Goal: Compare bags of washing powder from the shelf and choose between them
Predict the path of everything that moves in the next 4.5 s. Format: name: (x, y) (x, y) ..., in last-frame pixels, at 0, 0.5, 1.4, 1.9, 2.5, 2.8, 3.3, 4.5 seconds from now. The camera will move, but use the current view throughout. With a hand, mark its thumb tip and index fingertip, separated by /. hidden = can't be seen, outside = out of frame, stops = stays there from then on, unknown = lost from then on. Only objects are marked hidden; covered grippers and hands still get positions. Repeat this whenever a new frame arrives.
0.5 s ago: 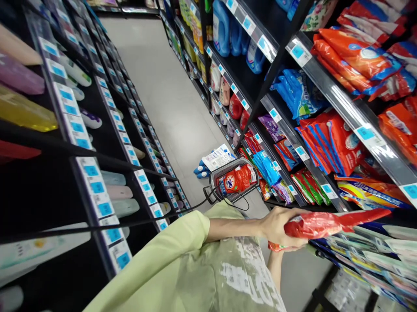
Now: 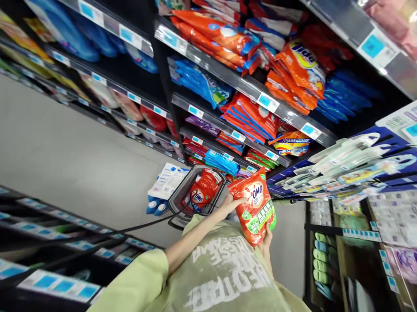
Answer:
red and green OMO washing powder bag: (254, 206) (255, 199) (264, 166) (260, 163) (256, 160) (263, 161) stops
left hand: (247, 199)/(245, 192) (247, 193)/(243, 186) (256, 144)/(256, 146) unknown

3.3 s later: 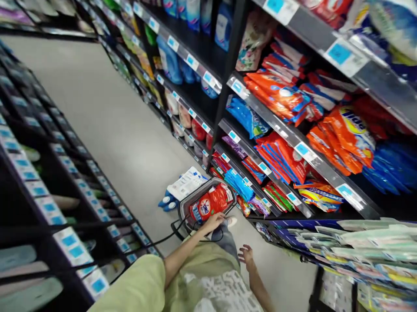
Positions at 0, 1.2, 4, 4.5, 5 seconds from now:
red and blue OMO washing powder bag: (211, 204) (215, 201) hidden (263, 211) (315, 225)
left hand: (224, 220)/(226, 217) (213, 218)/(215, 219) unknown
right hand: (242, 247)/(244, 245) (213, 200)/(213, 197) unknown

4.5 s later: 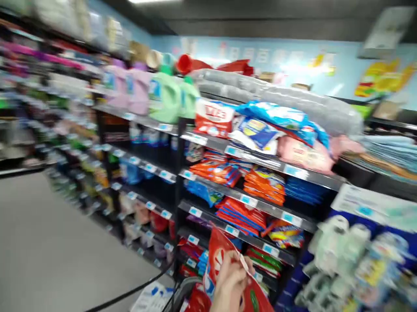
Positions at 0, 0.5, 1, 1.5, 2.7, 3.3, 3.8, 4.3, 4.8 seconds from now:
red and blue OMO washing powder bag: (233, 279) (304, 273) (348, 273) (307, 248) (296, 269) (286, 283) (283, 283) (298, 281) (307, 293)
left hand: (247, 271)/(237, 263) (335, 255)/(318, 233) (386, 304)/(374, 282) (320, 308)/(296, 270) (307, 298)/(283, 265) (289, 294)/(266, 265) outside/(278, 299) outside outside

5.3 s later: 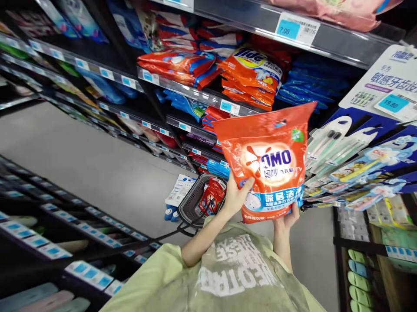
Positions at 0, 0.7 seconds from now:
red and blue OMO washing powder bag: (268, 165) (249, 153)
left hand: (253, 178)/(242, 165) (231, 151)/(228, 148)
right hand: (289, 200)/(287, 190) (254, 195)/(259, 182)

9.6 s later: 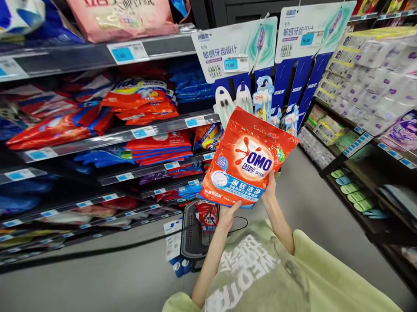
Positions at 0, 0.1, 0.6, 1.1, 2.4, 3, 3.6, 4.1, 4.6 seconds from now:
red and blue OMO washing powder bag: (248, 160) (248, 162) (254, 167) (263, 166) (257, 167) (255, 167) (263, 163) (272, 181) (244, 181)
left hand: (239, 200)/(229, 187) (241, 201)/(230, 188) (229, 199)/(231, 195) (232, 196)/(232, 192) (228, 195)/(227, 190) (225, 197)/(224, 191) (227, 186)/(232, 182) (239, 194)/(245, 188) (232, 206)/(238, 201)
right hand: (270, 169)/(262, 165) (268, 170)/(264, 165) (272, 168)/(264, 166) (283, 171)/(273, 163) (279, 169)/(269, 164) (276, 170)/(267, 165) unknown

